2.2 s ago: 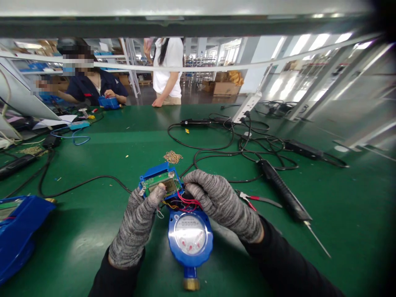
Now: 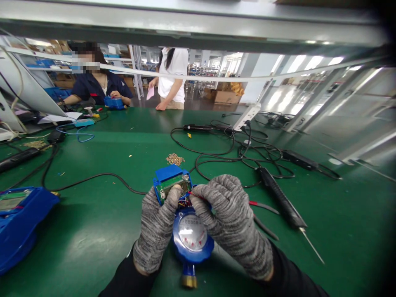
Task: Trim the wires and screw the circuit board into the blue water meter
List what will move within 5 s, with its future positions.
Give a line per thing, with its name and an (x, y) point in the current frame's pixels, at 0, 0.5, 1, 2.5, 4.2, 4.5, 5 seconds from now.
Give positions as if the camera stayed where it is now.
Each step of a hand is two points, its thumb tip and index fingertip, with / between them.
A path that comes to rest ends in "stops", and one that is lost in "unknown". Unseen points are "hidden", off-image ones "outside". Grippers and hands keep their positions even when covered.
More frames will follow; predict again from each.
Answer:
left hand: (182, 187)/(180, 183) (183, 186)/(182, 180) (185, 187)/(185, 181) (184, 187)/(184, 178) (173, 188)/(174, 179) (178, 192)/(175, 183) (188, 199)/(184, 194)
right hand: (197, 196)/(196, 195) (197, 186)/(199, 187) (200, 191)/(200, 193) (201, 188)/(201, 189) (197, 181)/(196, 179) (208, 205)/(205, 194) (204, 201)/(200, 192)

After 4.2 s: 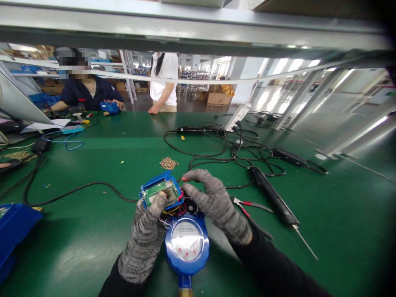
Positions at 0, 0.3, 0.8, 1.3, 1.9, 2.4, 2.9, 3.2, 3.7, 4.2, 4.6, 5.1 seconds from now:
blue circuit board module with LCD: (161, 192) (162, 194) (164, 196) (168, 196) (187, 187) (197, 185) (198, 185) (196, 187) (199, 186) stops
left hand: (164, 195)/(166, 185) (169, 199)/(166, 189) (179, 205)/(175, 201) (185, 204)/(180, 200) (196, 204)/(195, 186) (186, 189)/(190, 178) (176, 207)/(181, 192) (180, 212)/(178, 198) (190, 205)/(187, 200) (195, 201)/(198, 190) (166, 207)/(167, 196) (183, 203)/(184, 201)
right hand: (188, 186)/(187, 184) (199, 211)/(196, 200) (195, 207)/(191, 198) (193, 201)/(189, 194) (198, 199)/(191, 192) (205, 190)/(192, 181) (207, 191)/(199, 183) (207, 191)/(198, 184) (210, 191)/(201, 185) (210, 196)/(203, 191) (211, 190)/(201, 187) (209, 191)/(201, 188)

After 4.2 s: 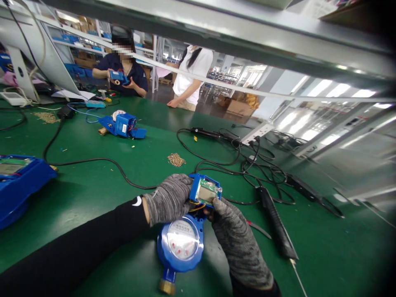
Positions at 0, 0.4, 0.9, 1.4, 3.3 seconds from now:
blue circuit board module with LCD: (206, 191) (208, 191) (207, 191) hidden (197, 207)
blue water meter body with round dial: (181, 239) (181, 239) (181, 239) (181, 239) (183, 267)
left hand: (197, 204)/(203, 194) (170, 201)/(173, 191) (187, 202)/(187, 200) (191, 202)/(190, 200) (186, 226)/(194, 219)

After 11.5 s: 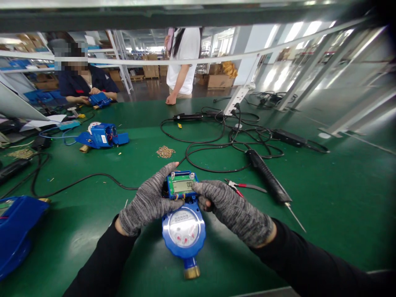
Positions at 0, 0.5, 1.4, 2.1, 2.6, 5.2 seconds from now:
left hand: (183, 202)/(177, 166) (180, 193)/(175, 169) (181, 194)/(176, 169) (179, 199)/(175, 171) (182, 196)/(176, 171) (175, 201)/(175, 175)
right hand: (203, 189)/(196, 198) (207, 198)/(194, 190) (203, 197)/(197, 196) (203, 200)/(195, 194) (208, 204)/(196, 189) unknown

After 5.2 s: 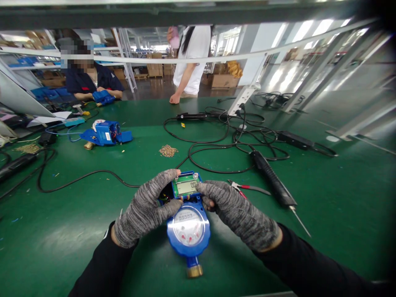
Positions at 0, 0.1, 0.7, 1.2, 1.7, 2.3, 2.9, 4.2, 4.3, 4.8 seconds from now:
left hand: (178, 200)/(179, 174) (179, 200)/(179, 175) (194, 199)/(186, 171) (192, 199)/(185, 171) (191, 200)/(183, 174) (193, 201)/(178, 169) (170, 211)/(164, 196) (166, 196)/(166, 184) (168, 194)/(167, 183) (172, 207)/(175, 188)

